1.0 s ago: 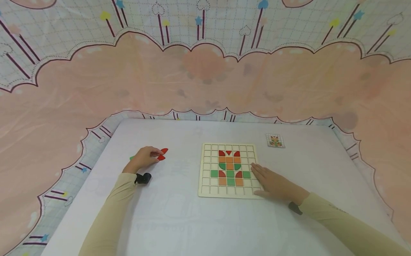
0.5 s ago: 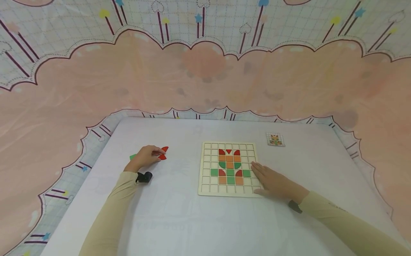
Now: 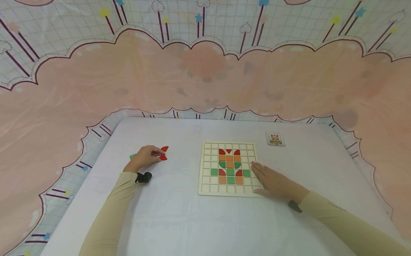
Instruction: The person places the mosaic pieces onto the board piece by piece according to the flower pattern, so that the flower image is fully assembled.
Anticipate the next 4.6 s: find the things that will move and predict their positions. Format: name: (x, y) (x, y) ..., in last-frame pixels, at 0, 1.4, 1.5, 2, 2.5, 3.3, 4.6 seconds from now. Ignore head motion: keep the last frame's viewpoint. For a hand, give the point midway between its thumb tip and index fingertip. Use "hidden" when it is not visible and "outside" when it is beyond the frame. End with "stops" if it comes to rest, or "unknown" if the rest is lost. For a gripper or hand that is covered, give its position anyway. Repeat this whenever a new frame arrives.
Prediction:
red quarter-circle mosaic piece: (163, 157) (202, 170) (204, 172) (213, 178) stops
left hand: (159, 157) (198, 170) (200, 172) (208, 178) (209, 178) (192, 159) (162, 150)

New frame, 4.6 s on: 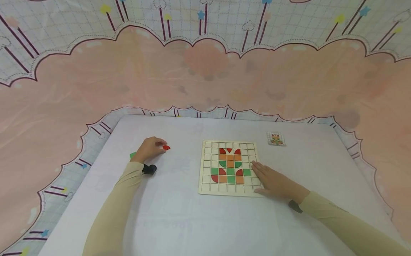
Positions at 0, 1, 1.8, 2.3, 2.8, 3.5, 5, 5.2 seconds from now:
red quarter-circle mosaic piece: (166, 147) (172, 147) (177, 148) (199, 151) (227, 164) (246, 179) stops
left hand: (162, 148) (168, 149) (173, 150) (195, 153) (223, 166) (243, 180) (202, 157) (189, 151)

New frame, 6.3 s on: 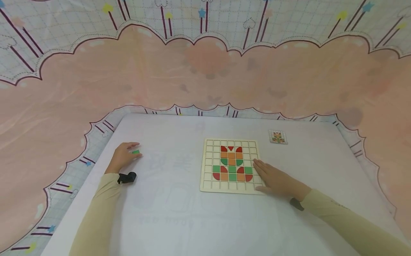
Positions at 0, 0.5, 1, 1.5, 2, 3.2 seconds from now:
green square mosaic piece: (136, 152) (136, 153) (136, 153) (142, 150) (165, 146) (226, 175)
left hand: (136, 150) (131, 154) (131, 154) (137, 152) (160, 147) (221, 176)

